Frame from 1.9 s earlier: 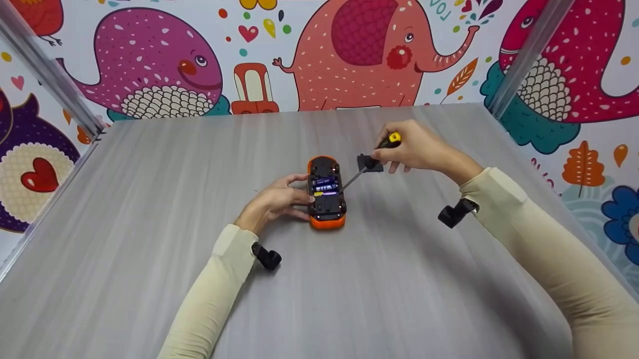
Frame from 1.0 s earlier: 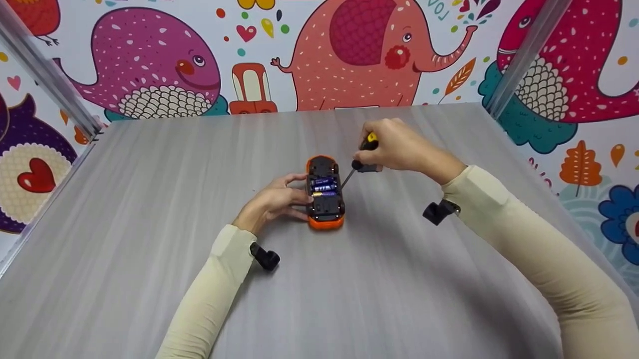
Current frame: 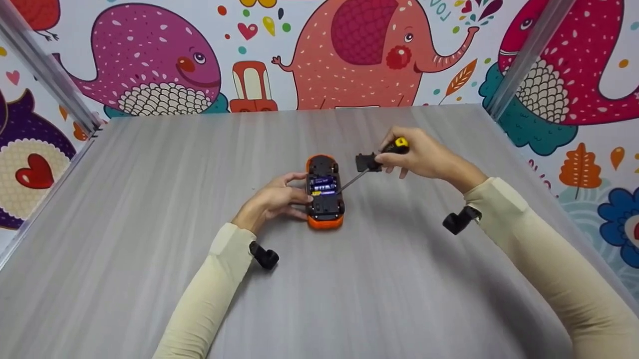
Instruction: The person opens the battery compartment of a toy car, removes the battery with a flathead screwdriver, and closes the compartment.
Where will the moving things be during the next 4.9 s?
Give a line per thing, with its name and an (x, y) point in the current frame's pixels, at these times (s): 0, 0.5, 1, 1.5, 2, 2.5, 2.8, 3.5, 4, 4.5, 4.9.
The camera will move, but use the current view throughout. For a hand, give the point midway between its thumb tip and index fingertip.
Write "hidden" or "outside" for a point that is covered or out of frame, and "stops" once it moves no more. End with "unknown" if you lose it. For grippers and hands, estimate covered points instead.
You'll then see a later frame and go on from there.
black and yellow screwdriver: (375, 166) (386, 173) (386, 174) (391, 168) (397, 165) (403, 158) (416, 150) (426, 152) (425, 158) (424, 165) (425, 165)
right hand: (378, 162) (396, 172) (397, 174) (402, 167) (407, 164) (413, 165) (424, 159) (432, 162) (432, 168) (426, 178) (426, 176)

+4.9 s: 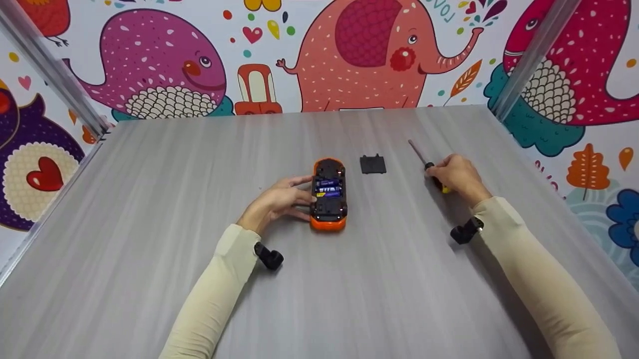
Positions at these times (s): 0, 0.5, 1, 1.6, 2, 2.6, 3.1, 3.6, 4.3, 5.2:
right hand: (431, 177) (421, 169) (381, 174) (345, 192) (335, 199) (328, 197) (327, 193) (329, 196) (328, 196) (326, 191)

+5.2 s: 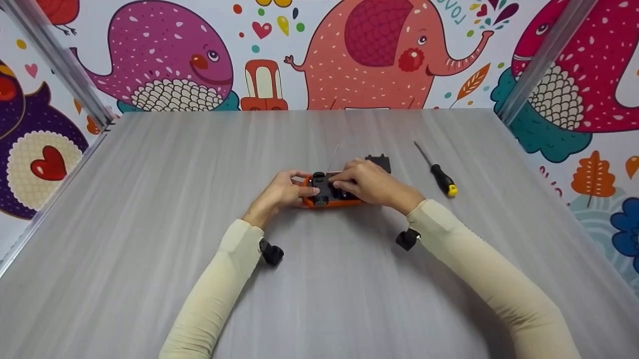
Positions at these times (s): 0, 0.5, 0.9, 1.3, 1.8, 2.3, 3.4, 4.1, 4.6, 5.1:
purple battery with yellow end: hidden hidden (336, 185) (335, 185) (335, 184) (337, 185) (384, 164) (410, 166) (408, 174) (408, 181)
right hand: (331, 189) (332, 189) (332, 197) (332, 195) (333, 195) (338, 187) (391, 171) (415, 173) (413, 180) (412, 191)

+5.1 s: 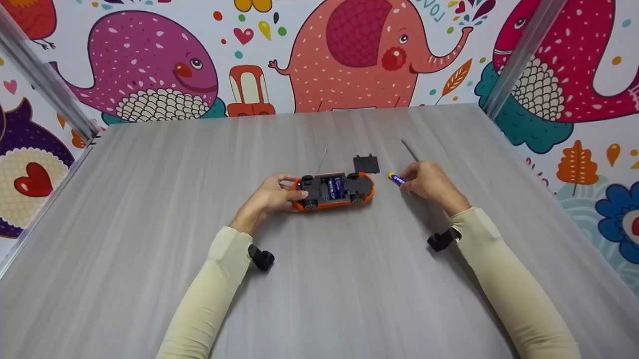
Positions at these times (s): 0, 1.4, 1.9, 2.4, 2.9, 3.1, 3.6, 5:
purple battery: (332, 188) (332, 188) (332, 187) (332, 187) (334, 189) (334, 189) hidden (341, 178)
right hand: (401, 189) (343, 193) (326, 197) (328, 196) (329, 198) (329, 199) (329, 203) (333, 183)

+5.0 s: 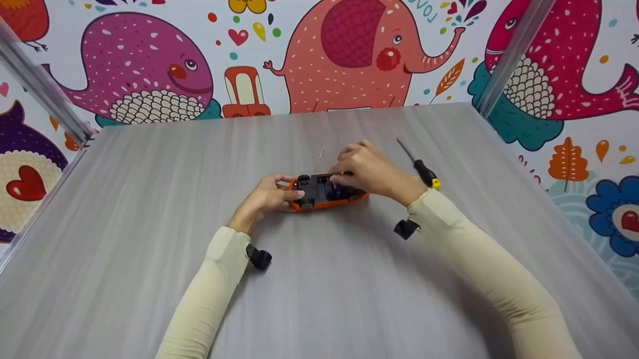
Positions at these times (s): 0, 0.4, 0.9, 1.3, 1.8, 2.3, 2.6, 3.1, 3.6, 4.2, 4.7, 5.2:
purple battery: (337, 177) (355, 163) (375, 160) (390, 160) (395, 164) (397, 173) stops
right hand: (330, 183) (353, 171) (379, 165) (393, 167) (401, 169) (399, 180) (401, 185) (404, 180) (385, 168) (352, 177) (335, 191) (332, 194)

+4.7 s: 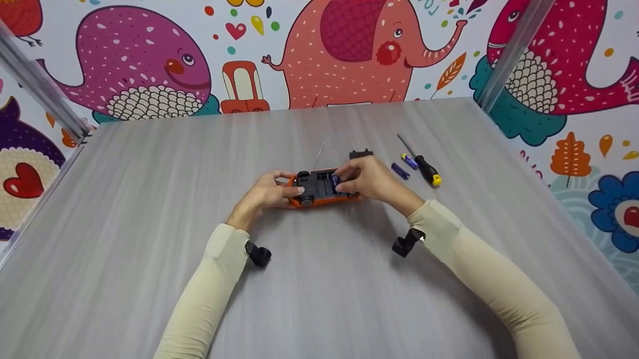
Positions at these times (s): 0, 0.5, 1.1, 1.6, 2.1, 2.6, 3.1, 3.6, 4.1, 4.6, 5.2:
purple battery: (336, 182) (337, 182) hidden hidden (340, 178) (344, 167) (362, 160) (384, 163) (391, 170) (395, 175) (397, 175)
right hand: (335, 187) (332, 191) (331, 185) (333, 183) (336, 180) (348, 170) (370, 165) (392, 169) (396, 178) (401, 186) (407, 182)

